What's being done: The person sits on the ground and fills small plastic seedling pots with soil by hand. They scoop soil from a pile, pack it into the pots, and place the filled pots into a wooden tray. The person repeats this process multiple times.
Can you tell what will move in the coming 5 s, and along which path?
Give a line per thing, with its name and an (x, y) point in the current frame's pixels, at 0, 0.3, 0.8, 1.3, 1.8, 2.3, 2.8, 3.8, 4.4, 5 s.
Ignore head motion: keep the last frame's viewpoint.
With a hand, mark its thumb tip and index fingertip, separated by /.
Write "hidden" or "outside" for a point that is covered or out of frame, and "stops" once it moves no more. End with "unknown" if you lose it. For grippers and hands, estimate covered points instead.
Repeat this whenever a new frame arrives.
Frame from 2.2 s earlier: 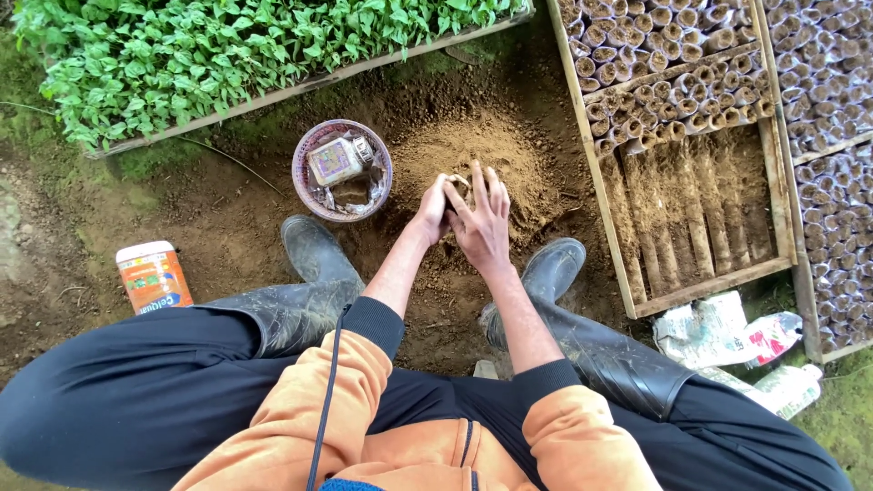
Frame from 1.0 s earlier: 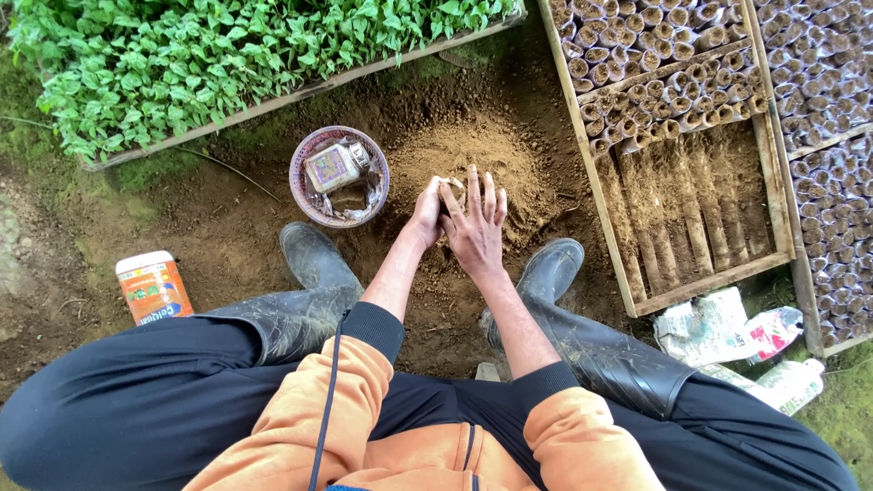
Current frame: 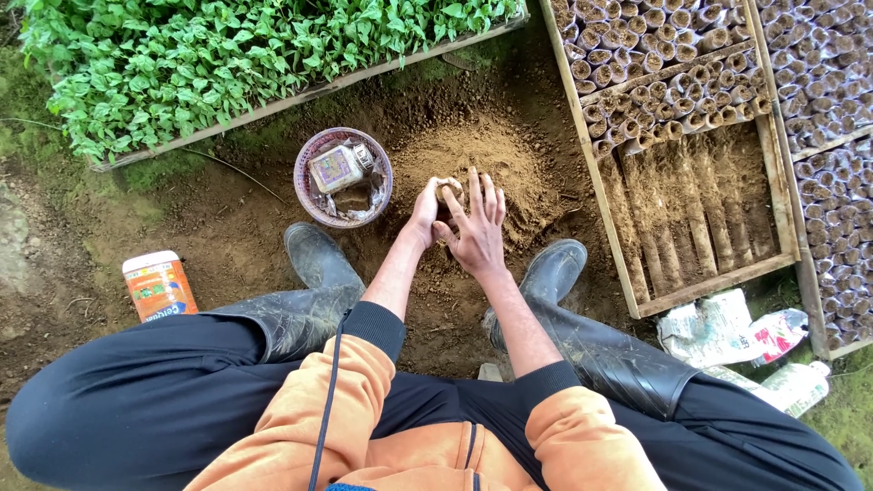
small plastic seedling pot: (447, 195) (444, 196) (457, 208) (574, 192) (628, 169) (640, 155) stops
left hand: (443, 175)/(458, 185) (442, 174)/(462, 178) (445, 178)/(476, 181) (493, 219)/(485, 212) (473, 312)/(495, 278) (473, 314)/(492, 280) (470, 316)/(489, 280) (436, 183)/(469, 192) (445, 202)/(445, 202) (344, 215)/(342, 212)
right hand: (432, 224)/(443, 186) (452, 206)/(477, 171) (451, 225)/(455, 196) (555, 200)/(563, 192) (615, 173)/(627, 162) (622, 159)/(647, 147) (639, 168)/(657, 158) (490, 249)/(473, 207) (583, 192)/(580, 182) (419, 219)/(424, 206)

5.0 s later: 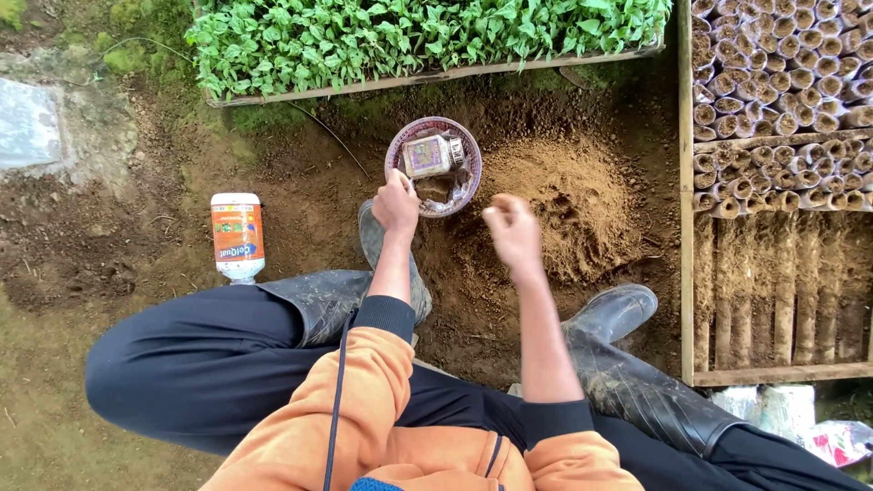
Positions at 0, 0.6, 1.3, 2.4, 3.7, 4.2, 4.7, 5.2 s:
small plastic seedling pot: hidden (486, 185) (503, 199) (570, 193) (603, 180) (585, 178) (580, 177) (558, 178)
left hand: (410, 189)/(409, 187) (478, 188)/(473, 168) (475, 163)/(471, 159) (456, 172)/(449, 179) (572, 160)/(575, 150) (581, 164)/(576, 142) (567, 164)/(568, 136) (552, 162)/(543, 126)
right hand: (487, 210)/(494, 199) (489, 202)/(498, 180) (504, 206)/(516, 186) (564, 197)/(583, 177) (621, 184)/(621, 184) (600, 182)/(598, 177) (584, 184)/(592, 170) (546, 195)/(555, 186)

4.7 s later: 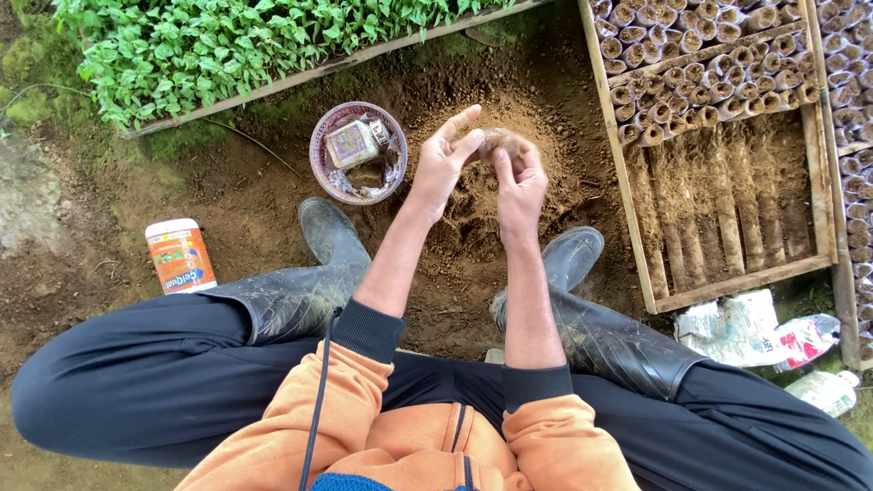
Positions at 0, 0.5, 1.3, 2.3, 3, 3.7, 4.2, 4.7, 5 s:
small plastic seedling pot: (496, 143) (480, 149) hidden (462, 207) stops
left hand: (480, 133)/(478, 105) (467, 134)/(455, 101) (449, 165)/(461, 136) (465, 222)/(467, 216) (458, 233)/(458, 219) (459, 230)/(456, 216) stops
right hand: (502, 149)/(507, 133) (473, 167)/(481, 157) (434, 199)/(477, 163) (481, 209)/(465, 188) (488, 208)/(485, 197) (484, 198)/(471, 168) (488, 205)/(488, 195) (477, 211)/(463, 195) (471, 230)/(464, 187)

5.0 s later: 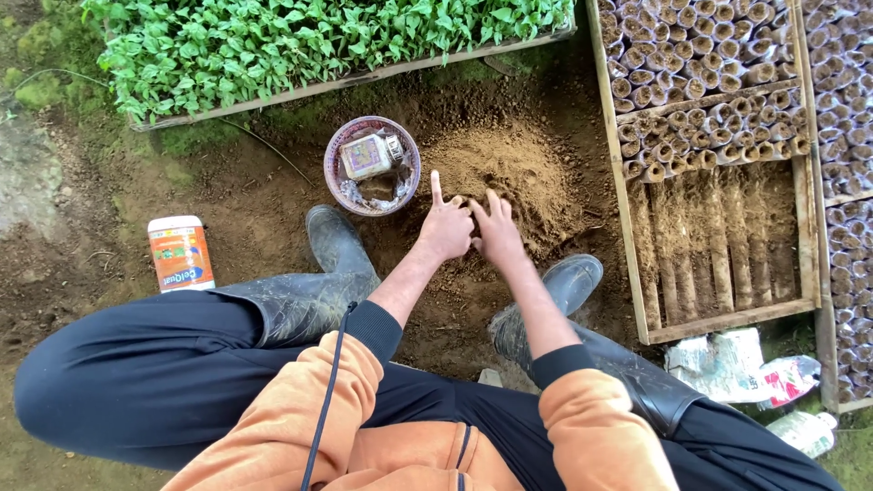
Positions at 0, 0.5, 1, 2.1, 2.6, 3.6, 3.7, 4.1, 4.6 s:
left hand: (467, 236)/(463, 224) (461, 237)/(463, 227) (464, 237)/(464, 226) (472, 241)/(467, 231) (470, 244)/(468, 234) (476, 243)/(468, 228) (478, 247)/(468, 229) (457, 215)/(463, 223) (454, 183)/(474, 200)
right hand: (477, 241)/(475, 198) (479, 226)/(468, 206) (493, 228)/(498, 191) (479, 241)/(477, 206) (488, 226)/(469, 196) (478, 220)/(469, 210) (480, 218)/(473, 212) (484, 216)/(483, 214) (467, 218)/(466, 213)

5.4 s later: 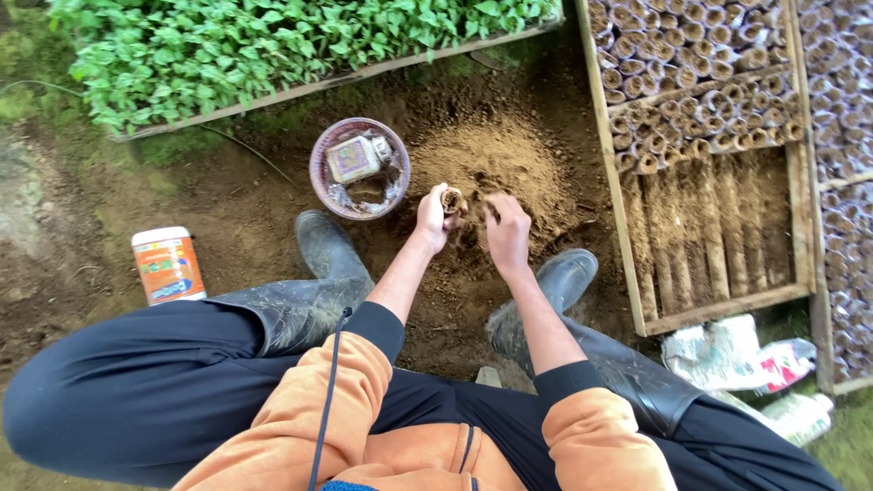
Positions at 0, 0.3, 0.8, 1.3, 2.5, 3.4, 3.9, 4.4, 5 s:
small plastic seedling pot: (452, 202) (467, 201) (471, 197) (471, 193) (470, 194) (476, 195) (481, 192) (474, 196) (473, 191)
left hand: (442, 182)/(456, 194) (463, 176)/(470, 188) (468, 176)/(479, 184) (471, 169)/(480, 187) (473, 169)/(480, 180) (476, 169)/(489, 182) (477, 169)/(491, 182) (471, 172)/(485, 187) (475, 161)/(485, 179)
right hand: (486, 208)/(482, 200) (461, 206)/(470, 183) (463, 216)/(484, 178) (461, 211)/(480, 180) (499, 208)/(478, 173) (498, 207)/(468, 183) (473, 194)/(477, 193) (527, 195)/(517, 168) (496, 201)/(477, 185)

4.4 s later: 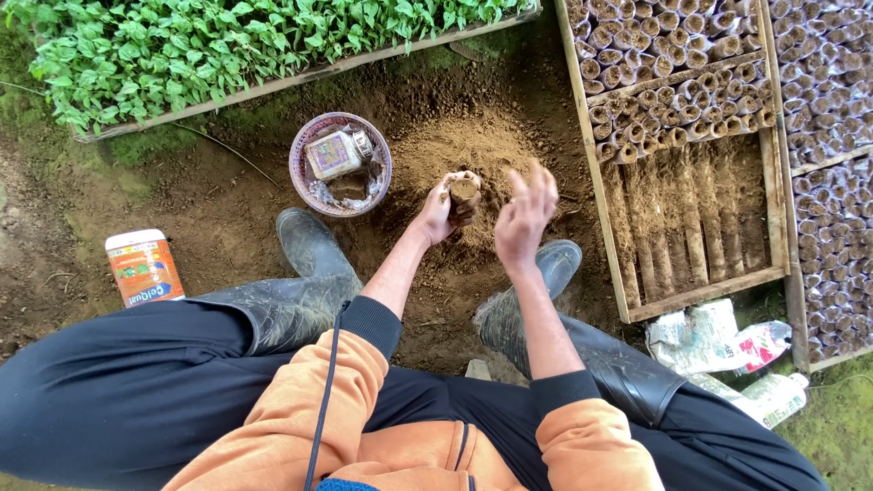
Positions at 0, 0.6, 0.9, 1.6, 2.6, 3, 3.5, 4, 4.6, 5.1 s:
small plastic seedling pot: (464, 194) (463, 189) (465, 188) (459, 189) (432, 186) (446, 194) (454, 191) (450, 191) (449, 190) (457, 208)
left hand: (459, 169)/(474, 184) (463, 158)/(474, 177) (467, 162)/(475, 176) (459, 172)/(468, 179) (423, 163)/(433, 177) (441, 168)/(452, 183) (450, 177)/(462, 182) (446, 177)/(458, 183) (427, 167)/(457, 176) (434, 163)/(483, 193)
right hand: (517, 192)/(506, 164) (486, 198)/(466, 182) (478, 197)/(466, 181) (446, 222)/(457, 185) (460, 207)/(454, 198) (445, 200)/(459, 174) (444, 210)/(447, 180) (444, 204)/(448, 179) (441, 206)/(446, 182) (451, 221)/(455, 199)

